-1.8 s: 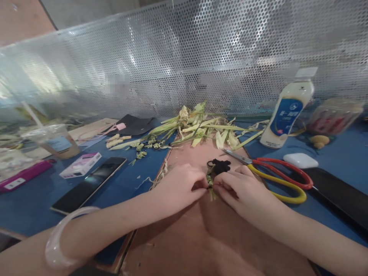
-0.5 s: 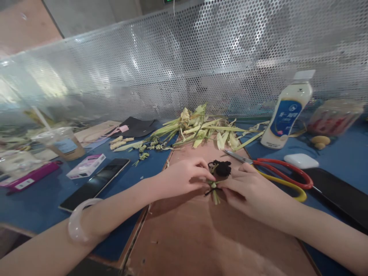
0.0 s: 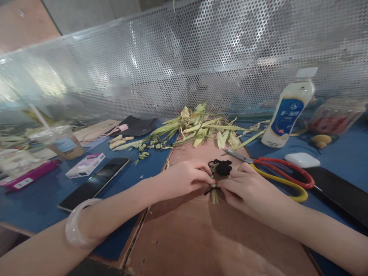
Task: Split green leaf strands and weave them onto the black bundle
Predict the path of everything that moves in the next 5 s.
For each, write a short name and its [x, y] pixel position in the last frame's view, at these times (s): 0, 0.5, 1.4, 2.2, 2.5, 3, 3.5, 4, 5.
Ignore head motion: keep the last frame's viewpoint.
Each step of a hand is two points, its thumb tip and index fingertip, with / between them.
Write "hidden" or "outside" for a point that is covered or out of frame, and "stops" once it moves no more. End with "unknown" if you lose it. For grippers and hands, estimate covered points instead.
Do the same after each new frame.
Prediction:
woven green leaf strands with black elastic loop: [213, 189] [212, 189] [216, 188] [214, 187] [213, 186] stops
left hand: [208, 184]/[217, 187] [209, 187]/[217, 187] [210, 191]/[217, 193] [213, 190]/[214, 191] [215, 183]/[213, 188] [211, 186]/[213, 188] stops
right hand: [225, 186]/[226, 195] [222, 187]/[226, 195] [227, 186]/[229, 192] [222, 179]/[217, 178] [225, 181]/[216, 178] [220, 186]/[207, 179] [221, 183]/[206, 169] [223, 182]/[209, 168] [219, 186]/[208, 167]

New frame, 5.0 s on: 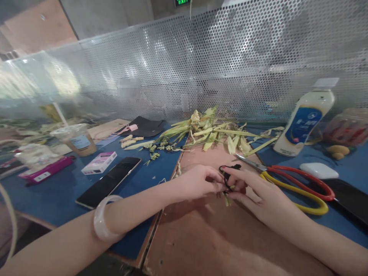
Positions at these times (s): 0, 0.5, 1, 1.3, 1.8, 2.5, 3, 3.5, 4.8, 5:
woven green leaf strands with black elastic loop: [225, 189] [225, 193] [226, 189] [229, 193] [230, 193] [232, 192] [233, 188] [232, 189] [233, 185] [233, 185]
left hand: [226, 189]/[225, 191] [227, 193]/[227, 198] [223, 172]/[228, 164] [230, 186]/[236, 187] [223, 187]/[227, 190] [233, 192]/[231, 194] [229, 189]/[230, 190] [227, 189]/[229, 190] [227, 184]/[231, 185] [225, 180]/[230, 175]
right hand: [234, 191]/[223, 172] [235, 192]/[219, 172] [232, 191]/[226, 165] [232, 188]/[231, 157] [232, 191]/[223, 171] [230, 189]/[223, 170] [242, 178]/[233, 177] [237, 190]/[232, 190] [238, 182]/[234, 186] [239, 181]/[236, 187]

